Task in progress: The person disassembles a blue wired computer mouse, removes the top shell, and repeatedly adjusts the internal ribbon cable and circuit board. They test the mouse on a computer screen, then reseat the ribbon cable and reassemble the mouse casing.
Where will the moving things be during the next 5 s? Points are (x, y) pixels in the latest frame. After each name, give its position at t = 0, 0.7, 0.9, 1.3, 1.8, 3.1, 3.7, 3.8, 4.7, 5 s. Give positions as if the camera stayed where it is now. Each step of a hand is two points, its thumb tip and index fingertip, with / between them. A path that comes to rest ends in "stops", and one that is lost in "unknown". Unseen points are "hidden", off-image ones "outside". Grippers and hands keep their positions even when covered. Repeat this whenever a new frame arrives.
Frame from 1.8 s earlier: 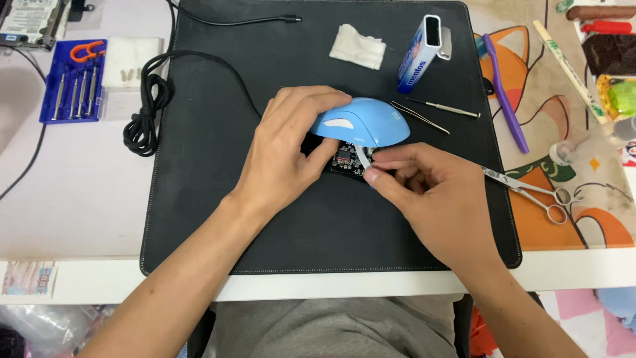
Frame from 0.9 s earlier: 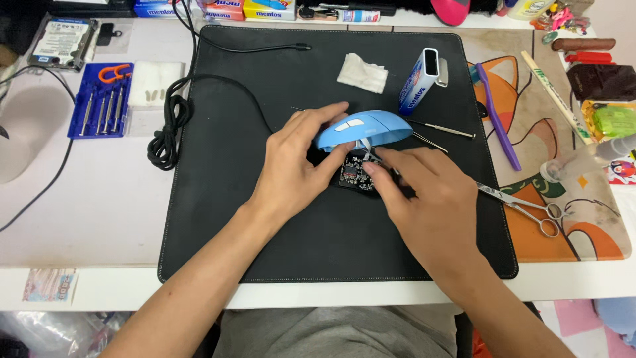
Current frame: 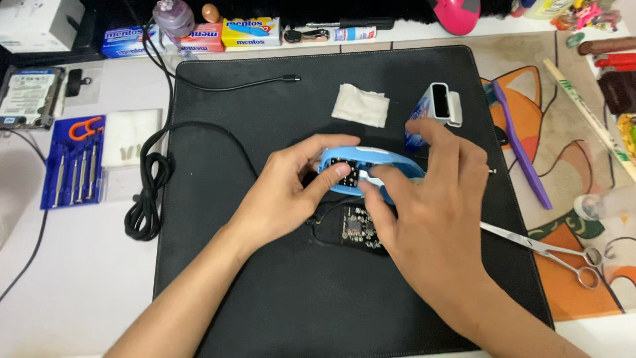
blue mouse top shell: (368, 165) (373, 165) (370, 165) (371, 172) (370, 178) (369, 174) (375, 179) stops
white ribbon cable: (370, 179) (376, 187) (373, 184) (393, 205) (389, 202) (377, 197) (431, 202) (440, 203) (423, 230) (434, 237)
left hand: (345, 169)/(359, 142) (344, 168)/(356, 147) (347, 167)/(353, 138) (346, 172)/(353, 146) (342, 178)/(351, 154) (346, 178)/(356, 155) (341, 176)/(354, 155) (340, 173)/(356, 155) (341, 172)/(355, 154) (344, 172)/(360, 153)
right hand: (363, 176)/(378, 171) (360, 182)/(378, 179) (374, 182)/(375, 184) (395, 224)/(403, 206) (373, 200)/(382, 192) (376, 186)/(375, 197) (374, 203)/(380, 207) (408, 210)/(409, 213) (447, 242)/(425, 218) (449, 219)/(416, 248)

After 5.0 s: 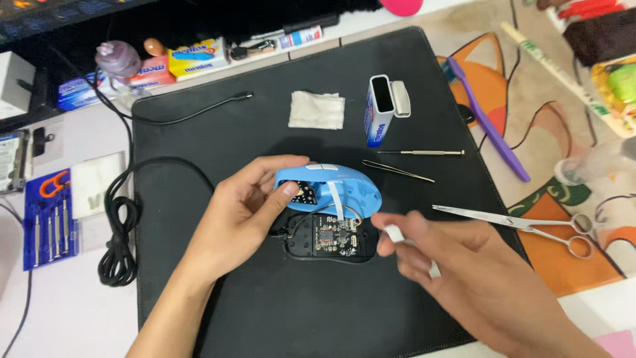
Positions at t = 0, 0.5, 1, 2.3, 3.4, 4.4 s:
blue mouse top shell: (328, 189) (316, 193) (308, 196) (308, 192) stops
white ribbon cable: (399, 237) (336, 220) (325, 216) (325, 217) (327, 242) (352, 248)
left hand: (295, 188)/(310, 165) (292, 189)/(307, 165) (290, 191)/(305, 166) (287, 187)/(296, 160) (326, 236)/(327, 234) (301, 249)/(308, 243)
right hand: (412, 215)/(383, 252) (341, 223)/(335, 211) (330, 223)/(320, 211) (331, 213)/(327, 185) (333, 241)/(325, 233) (334, 262)/(330, 228)

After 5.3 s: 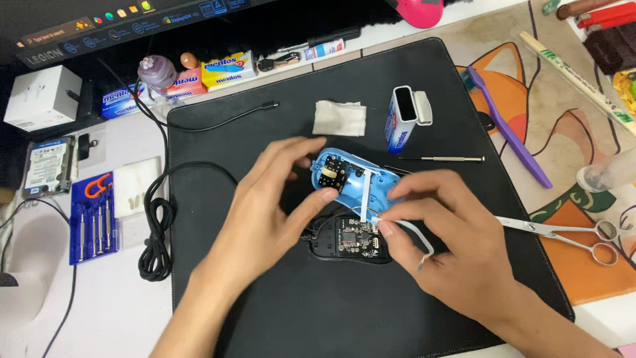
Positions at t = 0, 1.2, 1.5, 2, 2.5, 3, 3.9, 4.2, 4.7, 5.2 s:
blue mouse top shell: (355, 183) (351, 185) (350, 185) (352, 186) (352, 188) (352, 188) (356, 186) (355, 187) (354, 190) (347, 197)
white ribbon cable: (413, 232) hidden hidden hidden hidden hidden (349, 198) (349, 198) (348, 204) (389, 223)
left hand: (333, 194)/(324, 142) (332, 204)/(337, 173) (333, 205)/(337, 172) (335, 208)/(337, 177) (335, 209)/(337, 178) (337, 210)/(339, 175) (336, 207)/(339, 169) (337, 207)/(338, 169) (337, 206)/(341, 174) (332, 209)/(334, 181)
right hand: (389, 221)/(390, 219) (352, 191)/(349, 195) (353, 190)/(349, 195) (356, 192)/(350, 199) (355, 192)/(352, 201) (355, 192)/(351, 205) (355, 194)/(348, 192) (355, 189)/(349, 195) (353, 199)/(345, 201) (421, 220)/(412, 219)

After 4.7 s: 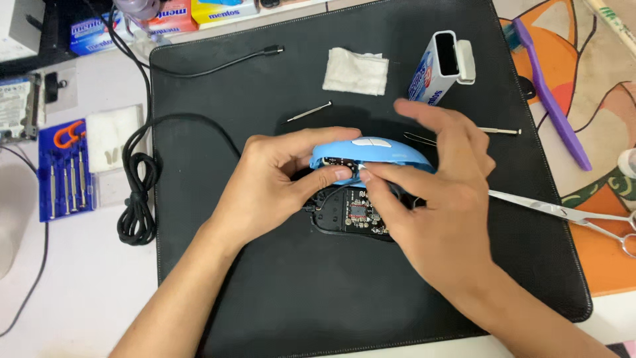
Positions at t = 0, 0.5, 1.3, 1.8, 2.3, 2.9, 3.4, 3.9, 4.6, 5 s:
blue mouse top shell: (370, 156) (363, 164) (358, 183) (361, 188) (357, 193) (356, 185) (351, 187) (347, 186) stops
white ribbon cable: (362, 172) (411, 196) (397, 204) (395, 206) (386, 218) (392, 212) (390, 214) (388, 212) stops
left hand: (348, 174)/(357, 136) (344, 176)/(350, 143) (332, 190)/(339, 172) (335, 193)/(350, 172) (334, 191)/(348, 174) (327, 186)/(342, 164) (324, 188)/(339, 166) (322, 185)/(337, 162) (317, 187)/(336, 162) (316, 185)/(335, 161)
right hand: (368, 167)/(359, 168) (445, 196)/(432, 194) (395, 221)/(406, 197) (394, 224)/(411, 202) (387, 229)/(388, 217) (393, 227)/(412, 219) (397, 224)/(419, 228) (396, 223)/(418, 227) (391, 226)/(414, 223) (395, 226)/(415, 220)

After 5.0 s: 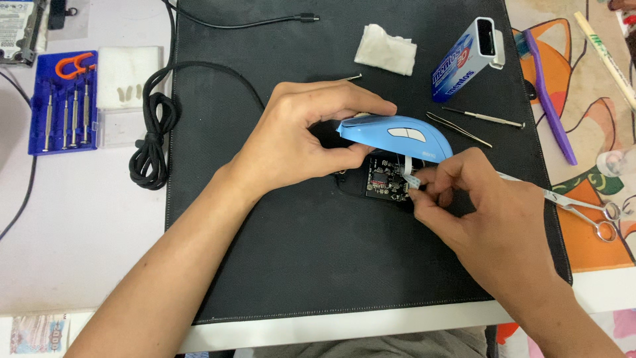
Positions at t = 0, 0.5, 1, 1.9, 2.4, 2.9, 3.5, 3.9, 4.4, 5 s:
blue mouse top shell: (396, 137) (403, 134) (411, 136) (406, 137) (398, 137) (386, 115) (373, 112) (371, 112) (364, 111) (363, 108)
black mouse base with circuit board: (380, 179) (380, 179) (380, 179) (380, 179) (384, 179) (375, 151) (363, 149) stops
white ribbon cable: (412, 180) (415, 178) (415, 178) (415, 174) (415, 175) (415, 175) (386, 129) (387, 128) (387, 126) (383, 125)
metal tweezers: (459, 129) (459, 129) (448, 128) (499, 190) stops
left hand: (364, 140)/(394, 113) (373, 139)/(397, 109) (379, 143)/(401, 113) (369, 139)/(399, 113) (369, 142)/(397, 111) (372, 129)/(380, 102) (360, 127)/(365, 96) (356, 123)/(364, 90) (346, 125)/(357, 86) (345, 121)/(354, 81)
right hand: (418, 195)/(443, 187) (435, 214)/(466, 192) (457, 133)/(464, 130) (408, 180)/(425, 196) (400, 214)/(433, 189) (412, 148)/(408, 121) (390, 126)/(395, 129) (396, 135)/(395, 136) (394, 138)/(396, 139) (389, 135)/(396, 138)

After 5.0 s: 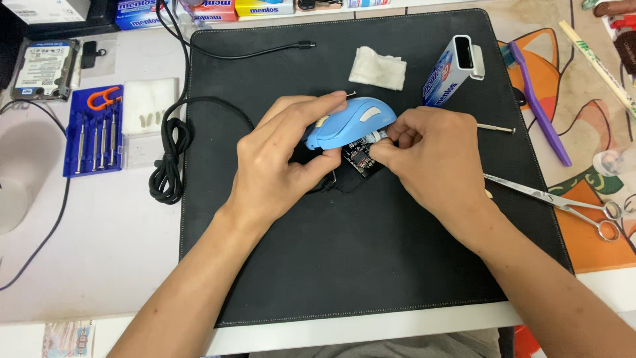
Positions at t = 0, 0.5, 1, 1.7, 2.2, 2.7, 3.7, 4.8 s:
blue mouse top shell: (352, 122) (351, 122) (351, 122) (351, 120) (351, 121) (353, 122) (368, 134) (366, 137)
left hand: (337, 134)/(340, 99) (335, 136)/(337, 94) (331, 134)/(335, 92) (332, 134)/(332, 88) (333, 135)/(333, 86) (331, 134)/(333, 88) (338, 160)/(367, 133) (347, 161)/(350, 110)
right hand: (383, 146)/(390, 149) (386, 147)/(382, 146) (387, 146)/(382, 146) (388, 148)/(381, 141) (385, 150)/(388, 151) (387, 148)/(388, 150) (374, 157)/(369, 83) (382, 163)/(370, 92)

